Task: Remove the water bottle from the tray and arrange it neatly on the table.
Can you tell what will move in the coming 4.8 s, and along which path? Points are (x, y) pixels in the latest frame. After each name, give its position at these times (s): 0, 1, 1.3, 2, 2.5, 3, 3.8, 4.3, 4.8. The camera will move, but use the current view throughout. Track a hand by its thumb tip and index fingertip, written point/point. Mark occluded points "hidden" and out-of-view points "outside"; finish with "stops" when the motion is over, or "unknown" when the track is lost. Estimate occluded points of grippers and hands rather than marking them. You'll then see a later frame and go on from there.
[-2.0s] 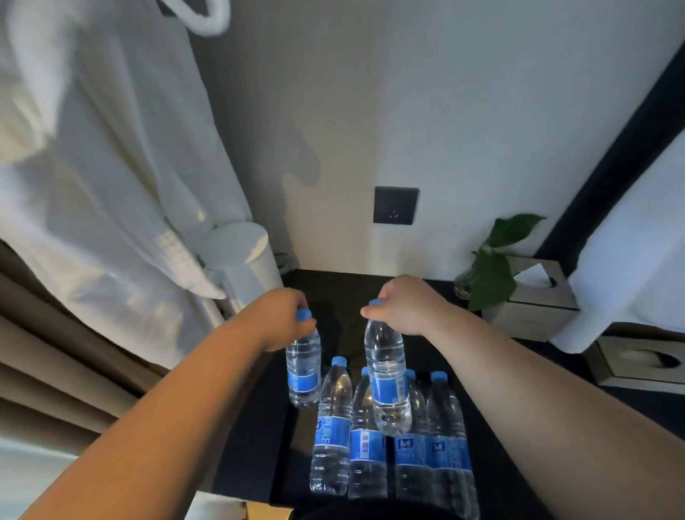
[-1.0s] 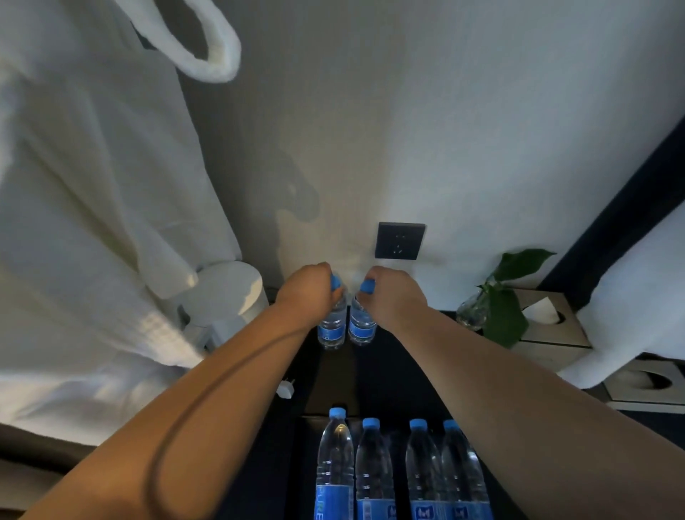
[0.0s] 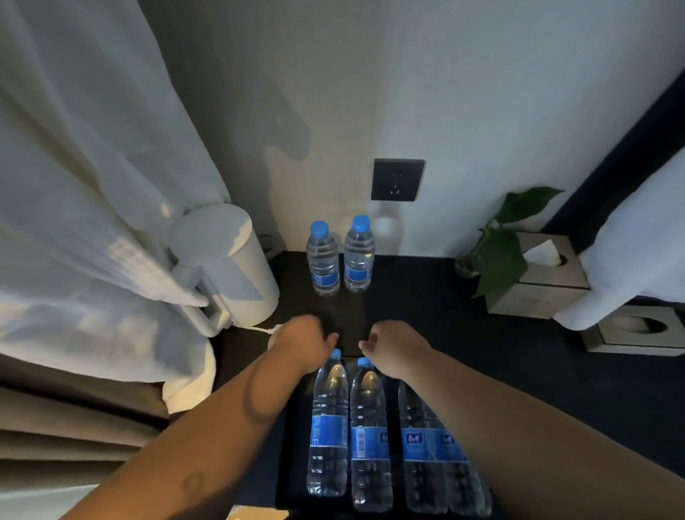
clear water bottle with blue cap and label: (330, 426) (334, 403) (335, 371) (324, 287) (324, 295) stops
clear water bottle with blue cap and label: (369, 436) (374, 412) (373, 374) (387, 273) (391, 267) stops
clear water bottle with blue cap and label: (422, 442) (422, 442) (422, 442) (422, 442) (422, 442) (422, 442) (414, 439) (398, 409) (373, 328)
clear water bottle with blue cap and label: (460, 450) (460, 450) (460, 450) (460, 450) (460, 450) (460, 450) (464, 441) (454, 406) (426, 330)
left hand: (337, 332)/(319, 341) (343, 328)/(322, 344) (342, 306)/(323, 323) (329, 251)/(311, 265) (327, 264)/(313, 267) (353, 341)/(337, 353) (420, 364)/(401, 375) (398, 339)/(380, 348) (381, 288)/(365, 290)
right hand: (362, 339)/(374, 347) (357, 343)/(372, 350) (359, 316)/(374, 322) (386, 238)/(399, 245) (391, 237)/(405, 242) (424, 338)/(436, 348) (432, 365)/(452, 373) (425, 336)/(450, 343) (413, 283)/(422, 276)

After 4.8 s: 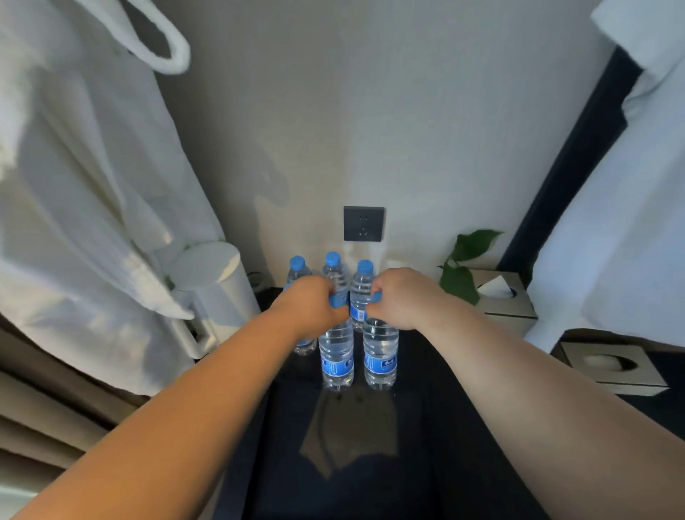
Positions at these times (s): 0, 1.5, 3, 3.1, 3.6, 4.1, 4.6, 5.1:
clear water bottle with blue cap and label: (336, 345) (333, 326) stops
clear water bottle with blue cap and label: (380, 345) (364, 332) stops
left hand: (342, 308)/(328, 310) (300, 256)/(289, 254) (307, 253)/(305, 248) (307, 253)/(304, 248) (308, 252)/(294, 249) (306, 253)/(302, 245) stops
right hand: (369, 304)/(380, 300) (348, 261)/(355, 265) (324, 253)/(329, 249) (327, 254)/(331, 253) (325, 254)/(329, 250) (321, 251)/(327, 244) (322, 252)/(332, 251) (325, 253)/(336, 251)

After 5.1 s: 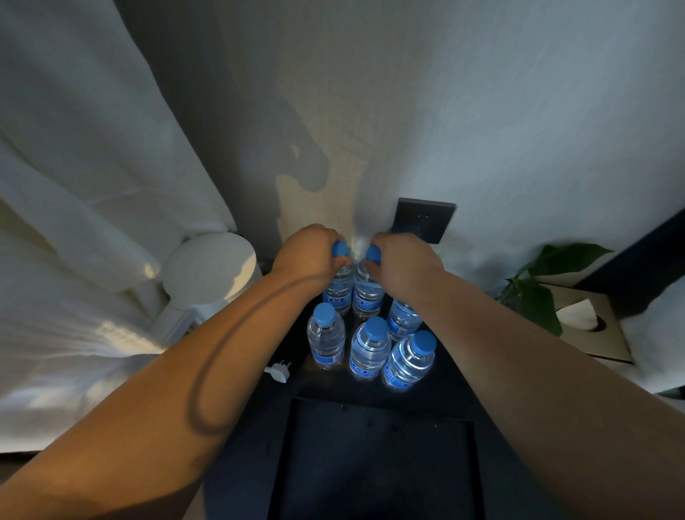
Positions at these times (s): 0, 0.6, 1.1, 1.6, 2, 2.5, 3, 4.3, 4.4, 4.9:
clear water bottle with blue cap and label: (339, 283) (340, 283) (339, 283) (346, 286) (351, 309) stops
clear water bottle with blue cap and label: (404, 317) (404, 317) (404, 317) (404, 317) (408, 310) (407, 294) (407, 294) (408, 296) stops
left hand: (348, 257)/(337, 247) (347, 256)/(338, 250) (345, 256)/(336, 253) (348, 259)/(336, 250) (359, 259)/(350, 235) (372, 257)/(382, 245) (364, 256)/(379, 241) (358, 262)/(374, 235) (355, 263)/(375, 235) (351, 266)/(379, 235)
right hand: (366, 257)/(379, 253) (372, 258)/(382, 256) (381, 264)/(379, 250) (383, 264)/(389, 241) (403, 280)/(425, 274) (409, 260)/(417, 254) (415, 265)/(417, 264) (421, 268)/(421, 258) stops

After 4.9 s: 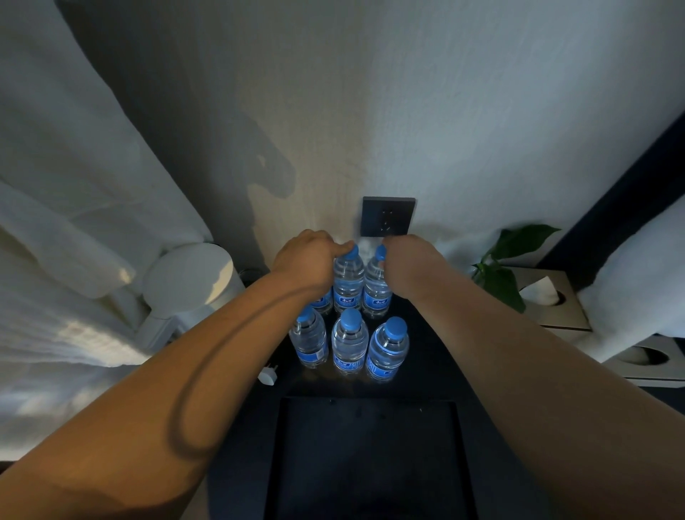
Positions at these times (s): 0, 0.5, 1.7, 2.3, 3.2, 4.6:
clear water bottle with blue cap and label: (309, 337) (309, 337) (315, 324) stops
clear water bottle with blue cap and label: (349, 342) (349, 342) (345, 328) (343, 323) stops
left hand: (326, 265)/(350, 234) (334, 261)/(345, 227) (316, 299)/(304, 291) (310, 293)/(306, 282) stops
right hand: (395, 263)/(391, 252) (383, 257)/(391, 230) (337, 299)/(343, 290) (337, 295)/(347, 279) (341, 292)/(346, 270) (345, 289)/(343, 267)

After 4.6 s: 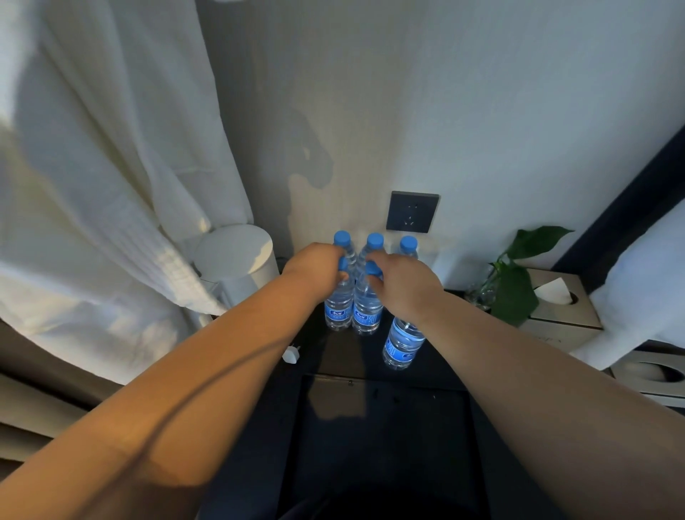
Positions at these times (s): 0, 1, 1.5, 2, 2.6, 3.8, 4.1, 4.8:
clear water bottle with blue cap and label: (404, 339) (404, 339) (404, 339) (404, 339) (405, 333) (401, 306) stops
left hand: (342, 271)/(340, 265) (342, 271)/(339, 262) (342, 270)/(339, 261) (341, 272)/(340, 259) (347, 272)/(337, 246) (364, 278)/(372, 255) (364, 278)/(373, 254) (346, 282)/(373, 253)
right hand: (371, 272)/(370, 253) (373, 270)/(378, 252) (371, 267)/(377, 250) (371, 268)/(377, 250) (386, 291)/(420, 294) (401, 275)/(408, 260) (398, 272)/(415, 267) (403, 274)/(416, 257)

